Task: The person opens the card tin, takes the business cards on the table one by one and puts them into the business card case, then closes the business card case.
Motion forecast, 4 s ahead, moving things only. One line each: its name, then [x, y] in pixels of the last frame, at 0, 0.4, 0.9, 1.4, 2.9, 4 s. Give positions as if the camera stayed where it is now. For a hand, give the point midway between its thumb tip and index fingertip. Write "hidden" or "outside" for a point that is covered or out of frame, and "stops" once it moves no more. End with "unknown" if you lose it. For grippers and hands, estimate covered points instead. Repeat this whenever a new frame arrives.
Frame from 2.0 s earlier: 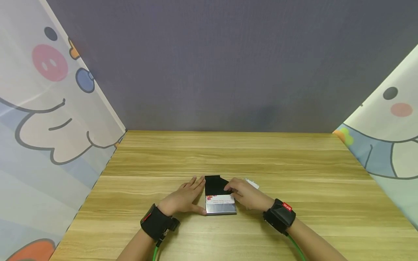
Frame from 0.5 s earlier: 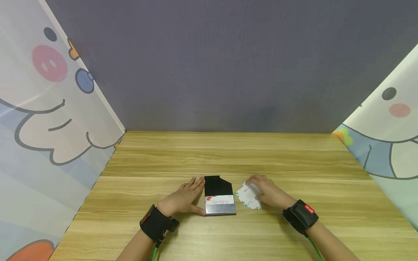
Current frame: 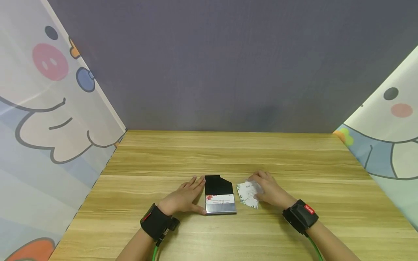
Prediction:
white business card with leafy corners: [249, 190] [249, 190] [246, 184] [234, 182] [219, 194] [219, 199]
right hand: [253, 193] [254, 188] [251, 182] [239, 181] [220, 192] [222, 199]

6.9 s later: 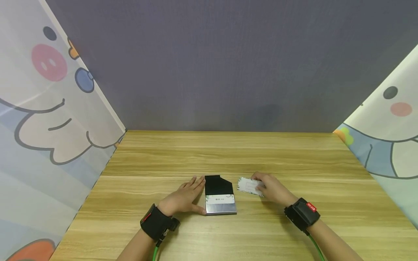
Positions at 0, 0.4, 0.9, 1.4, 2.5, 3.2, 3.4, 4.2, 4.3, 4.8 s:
white business card with floral border: [251, 186] [244, 181] [229, 181] [219, 186] [220, 195] [220, 199] stops
right hand: [256, 188] [250, 181] [234, 181] [223, 185] [222, 192] [223, 200] [223, 203] [230, 189] [230, 189] [231, 186]

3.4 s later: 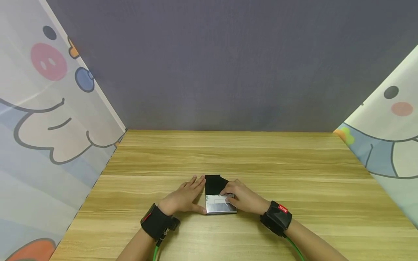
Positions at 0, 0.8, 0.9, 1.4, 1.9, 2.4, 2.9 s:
right hand: [224, 202] [230, 189] [230, 189] [231, 186] [230, 191] [231, 206] [229, 211]

